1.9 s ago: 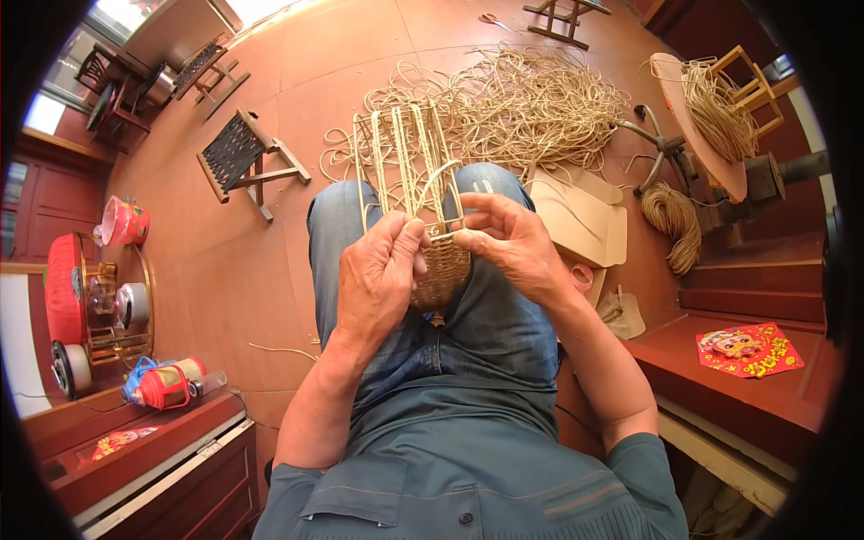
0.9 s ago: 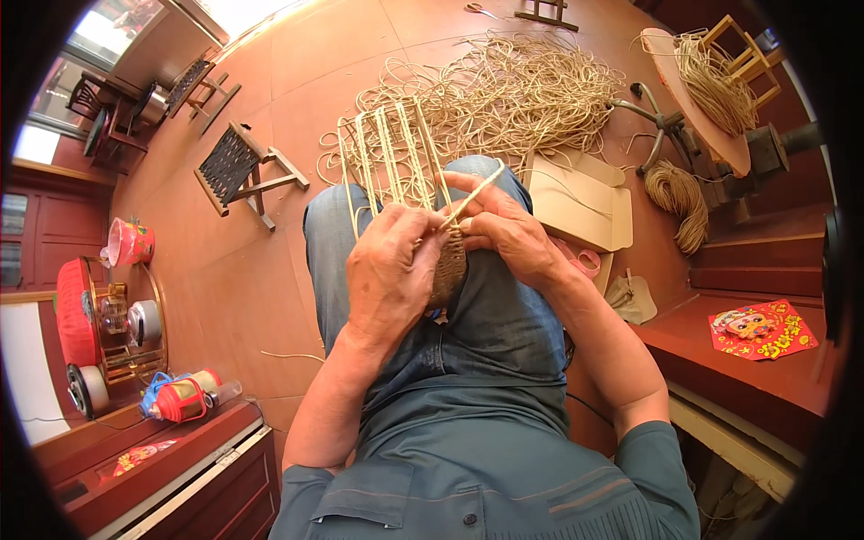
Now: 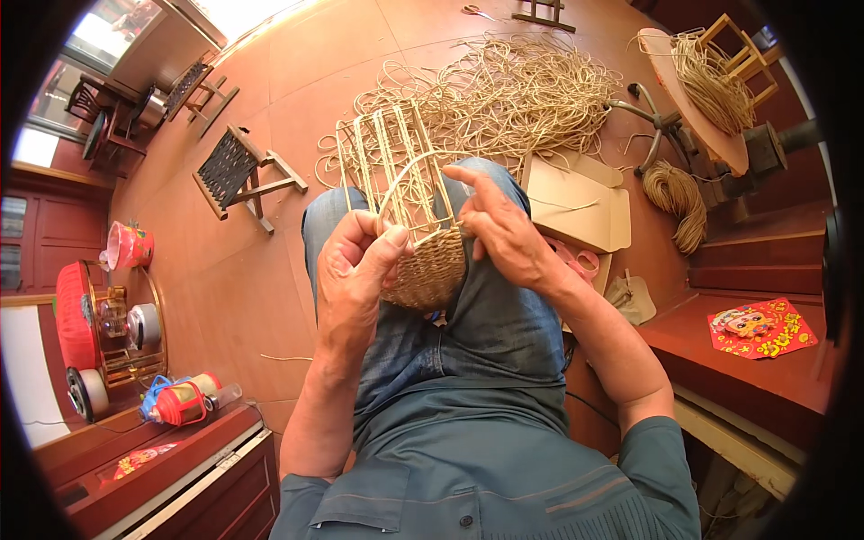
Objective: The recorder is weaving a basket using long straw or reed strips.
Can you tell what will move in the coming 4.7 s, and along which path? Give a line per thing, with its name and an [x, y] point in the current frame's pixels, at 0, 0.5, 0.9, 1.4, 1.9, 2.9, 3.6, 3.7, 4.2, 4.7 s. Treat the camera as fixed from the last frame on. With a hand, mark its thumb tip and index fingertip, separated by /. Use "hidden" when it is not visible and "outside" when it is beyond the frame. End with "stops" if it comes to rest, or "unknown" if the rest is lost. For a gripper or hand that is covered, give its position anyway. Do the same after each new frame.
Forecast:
long straw weaving strand: [405, 171] [595, 191] [626, 204] [465, 202] [450, 155] [425, 159] [431, 271] [430, 269] [422, 256] [432, 270]
left hand: [398, 227]/[392, 236] [491, 224]/[488, 214] [484, 236]/[478, 239] [414, 226]/[413, 231] [401, 178]/[402, 179] [399, 185]/[402, 176] [443, 314]/[461, 312] [435, 314]/[448, 312] [410, 296]/[416, 301] [459, 332]/[472, 337]
right hand: [470, 213]/[452, 176] [687, 135]/[687, 130] [763, 151]/[761, 148] [536, 216]/[529, 195] [461, 249]/[450, 224] [462, 249]/[449, 223] [464, 253]/[452, 232] stops

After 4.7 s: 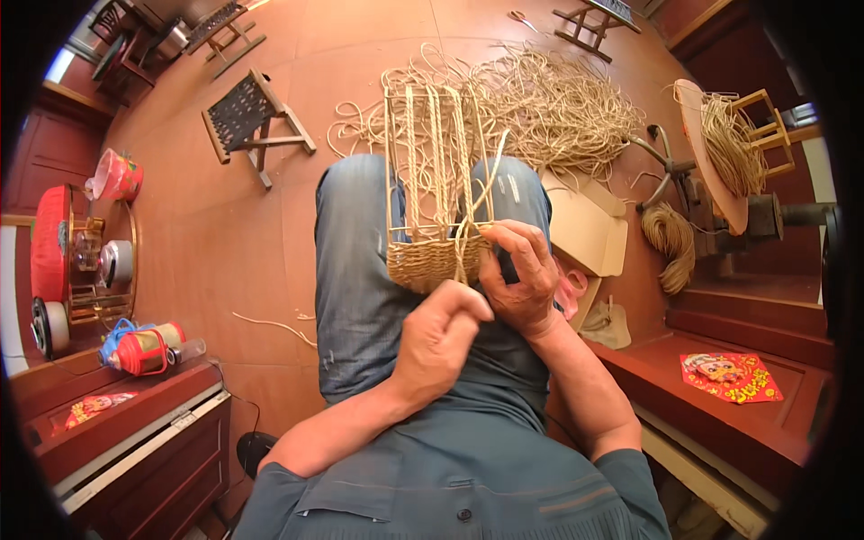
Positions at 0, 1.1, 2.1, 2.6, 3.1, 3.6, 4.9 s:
partly woven straw basket: [437, 192] [435, 193] [435, 187] [435, 189] [434, 188] [437, 185] [433, 171]
long straw weaving strand: [460, 256] [362, 213] [409, 157] [422, 142] [448, 162] [443, 187] [303, 240]
left hand: [476, 323]/[489, 330] [306, 226]/[311, 216] [363, 194]/[361, 195] [415, 235]/[397, 187] [406, 236]/[388, 199] [401, 231]/[384, 203] [212, 242]/[218, 228]
right hand: [490, 247]/[489, 227] [463, 259]/[442, 237] [430, 263]/[434, 234] [444, 258]/[443, 233] [447, 256]/[445, 232] [440, 256]/[439, 236] [398, 251]/[402, 243]

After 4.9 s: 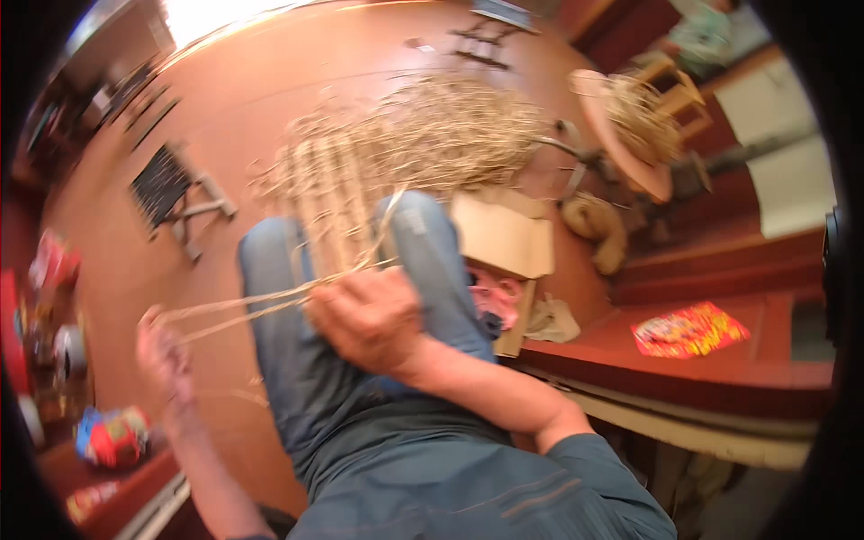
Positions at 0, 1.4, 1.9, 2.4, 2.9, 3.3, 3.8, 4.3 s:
partly woven straw basket: [337, 223] [343, 233] [342, 235] [339, 239] [344, 237] [347, 243] stops
long straw weaving strand: [236, 306] [259, 302] [266, 271] [258, 269] [249, 267] [245, 269] [253, 267] [252, 270]
left hand: [153, 322]/[156, 308] [186, 340]/[197, 338] [301, 285]/[304, 279] [309, 271]/[286, 244] [309, 266]/[277, 228] [310, 264]/[271, 225] [308, 260]/[284, 239] [311, 258]/[294, 240]
right hand: [320, 305]/[321, 297] [311, 295]/[327, 304] [318, 295]/[326, 296] [336, 252]/[303, 216] [322, 245]/[299, 195] [320, 238]/[291, 186] [322, 248]/[289, 198] [318, 249]/[286, 200]

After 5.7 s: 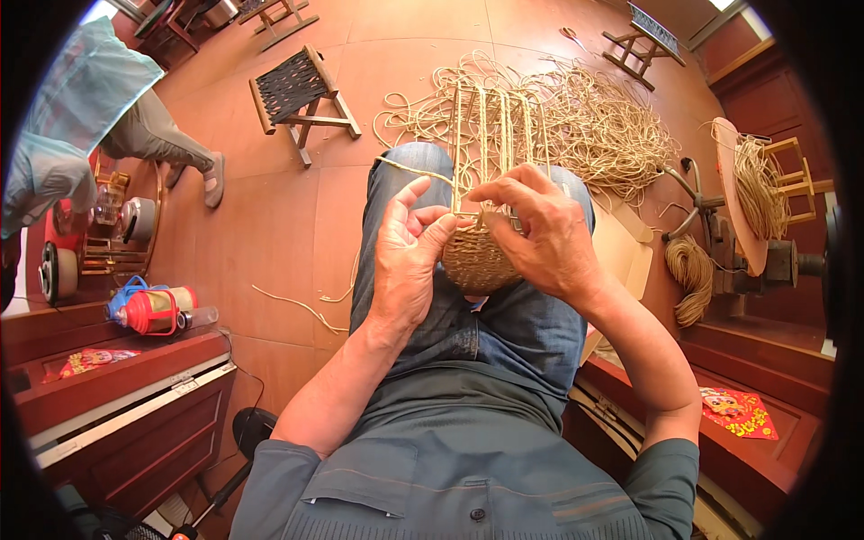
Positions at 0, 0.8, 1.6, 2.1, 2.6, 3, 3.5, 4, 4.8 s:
partly woven straw basket: [497, 192] [495, 191] [477, 193] [489, 185] [493, 187] [493, 189] [492, 188] [493, 187] [486, 191]
long straw weaving strand: [412, 169] [405, 166] [404, 161] [400, 159] [430, 152] [458, 176] [460, 181] [461, 183] hidden
left hand: [454, 216]/[429, 183] [458, 215]/[428, 172] [477, 211]/[456, 151] [472, 213]/[433, 147] [470, 215]/[430, 158] [464, 210]/[431, 174] [456, 209]/[430, 177] [453, 205]/[439, 177] [459, 205]/[456, 177]
right hand: [494, 213]/[482, 194] [485, 223]/[473, 196] [496, 211]/[484, 176] [481, 215]/[475, 179] [479, 225]/[473, 205] [481, 224]/[478, 200] [475, 221]/[471, 197] [475, 224]/[479, 208] [486, 229]/[488, 212]

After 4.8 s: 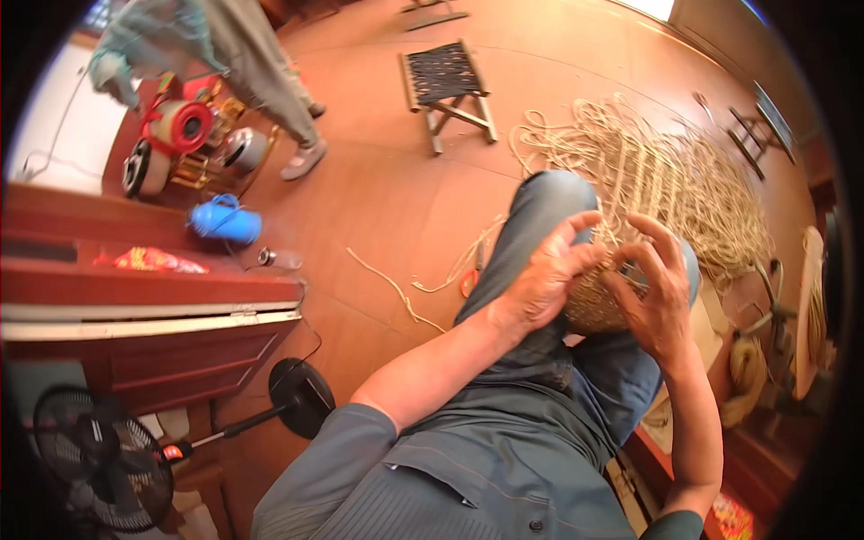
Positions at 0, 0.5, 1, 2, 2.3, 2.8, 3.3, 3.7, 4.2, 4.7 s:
long straw weaving strand: hidden hidden [658, 283] [648, 210] [647, 202] [654, 195] [662, 195] [660, 190] [654, 193] [652, 195]
left hand: [598, 245]/[597, 217] [599, 245]/[600, 219] [600, 273]/[603, 256] [602, 225]/[593, 235] [592, 216]/[590, 222] [591, 238]/[596, 236] [592, 240]/[596, 239] [588, 244]/[591, 245] stops
right hand: [615, 275]/[622, 261] [615, 273]/[619, 264] [666, 300]/[680, 287] [725, 312]/[731, 292] [643, 269]/[645, 254] [618, 228]/[623, 196] [609, 222]/[610, 172] [614, 243]/[612, 214] [627, 256]/[627, 237] [615, 275]/[621, 263]

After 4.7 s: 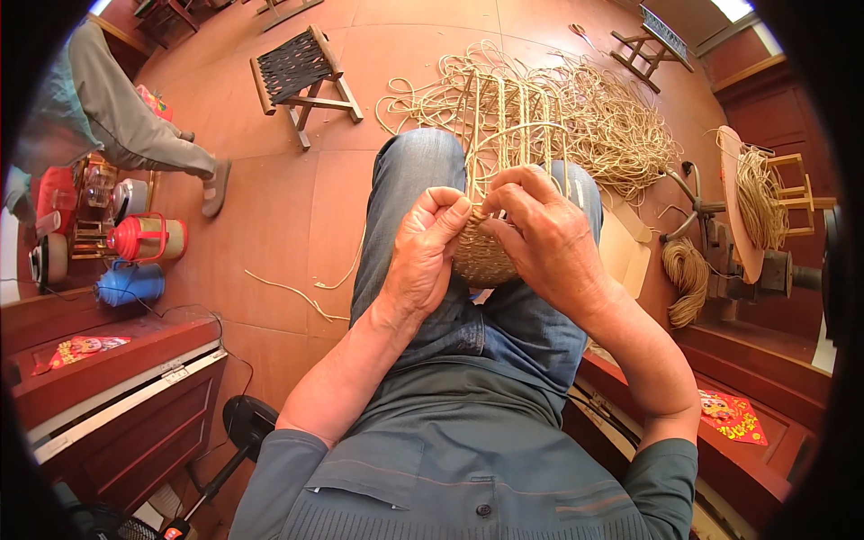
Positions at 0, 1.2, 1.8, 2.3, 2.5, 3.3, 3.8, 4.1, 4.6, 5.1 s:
partly woven straw basket: [510, 184] [516, 185] [516, 184] [512, 182] [511, 176] [514, 172] [515, 169] [517, 167] [515, 173] [513, 185]
long straw weaving strand: [520, 127] [537, 211] [602, 190] [604, 153] [584, 197] [557, 167] [553, 168] [550, 168] [545, 170] [561, 158]
left hand: [456, 200]/[462, 197] [478, 228]/[491, 214] [491, 237]/[500, 216] [507, 244]/[501, 214] [510, 242]/[504, 212] [512, 241]/[510, 210] [521, 213]/[517, 192] [525, 215]/[522, 199] [518, 220]/[514, 206] [498, 213]/[491, 203]
right hand: [496, 223]/[499, 208] [588, 224]/[578, 194] [674, 167]/[686, 145] [646, 122]/[644, 107] [641, 142]/[640, 133] [536, 216]/[519, 185] [538, 217]/[520, 183] [539, 218]/[523, 184] [537, 219]/[516, 184] [528, 227]/[516, 185]

